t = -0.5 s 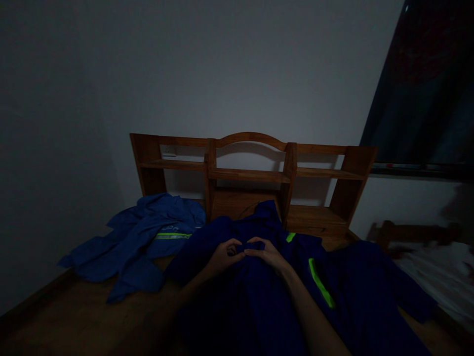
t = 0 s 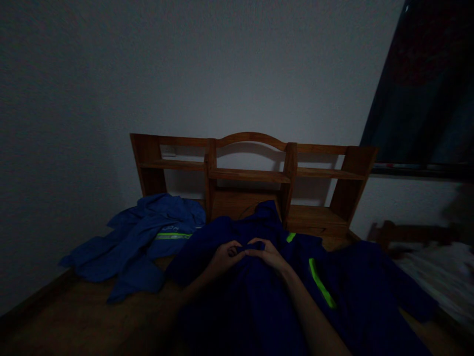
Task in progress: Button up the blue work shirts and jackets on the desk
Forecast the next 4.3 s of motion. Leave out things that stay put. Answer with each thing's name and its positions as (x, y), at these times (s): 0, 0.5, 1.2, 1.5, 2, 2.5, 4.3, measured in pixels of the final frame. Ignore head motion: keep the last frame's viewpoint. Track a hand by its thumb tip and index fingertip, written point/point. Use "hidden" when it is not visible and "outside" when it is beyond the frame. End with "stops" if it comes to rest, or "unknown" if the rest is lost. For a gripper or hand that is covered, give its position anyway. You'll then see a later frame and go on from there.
dark blue work jacket with reflective stripes: (285, 282) (285, 282) (285, 282) (283, 280) (287, 300) (291, 326) (356, 349)
left hand: (245, 253)/(243, 250) (242, 252)/(242, 249) (218, 230)/(221, 237) (223, 232)/(228, 240) unknown
right hand: (248, 251)/(248, 246) (248, 250)/(247, 245) (248, 250)/(248, 237) (254, 253)/(258, 233) (274, 292)/(285, 270) (280, 301)/(266, 267) unknown

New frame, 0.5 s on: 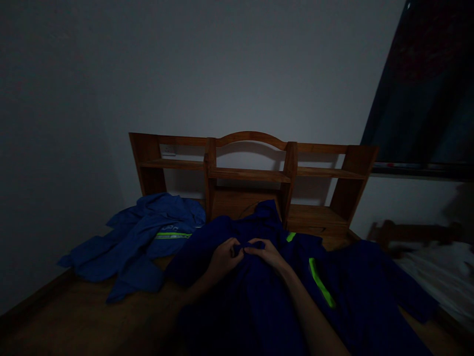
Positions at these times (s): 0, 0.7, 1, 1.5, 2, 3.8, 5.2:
dark blue work jacket with reflective stripes: (285, 282) (285, 281) (283, 280) (287, 300) (291, 326) (357, 349) outside
left hand: (242, 251)/(242, 249) (218, 230)/(221, 236) (223, 231)/(228, 240) unknown
right hand: (248, 250)/(247, 245) (248, 250)/(248, 236) (254, 253)/(258, 233) (273, 292)/(285, 269) (280, 301)/(266, 267) unknown

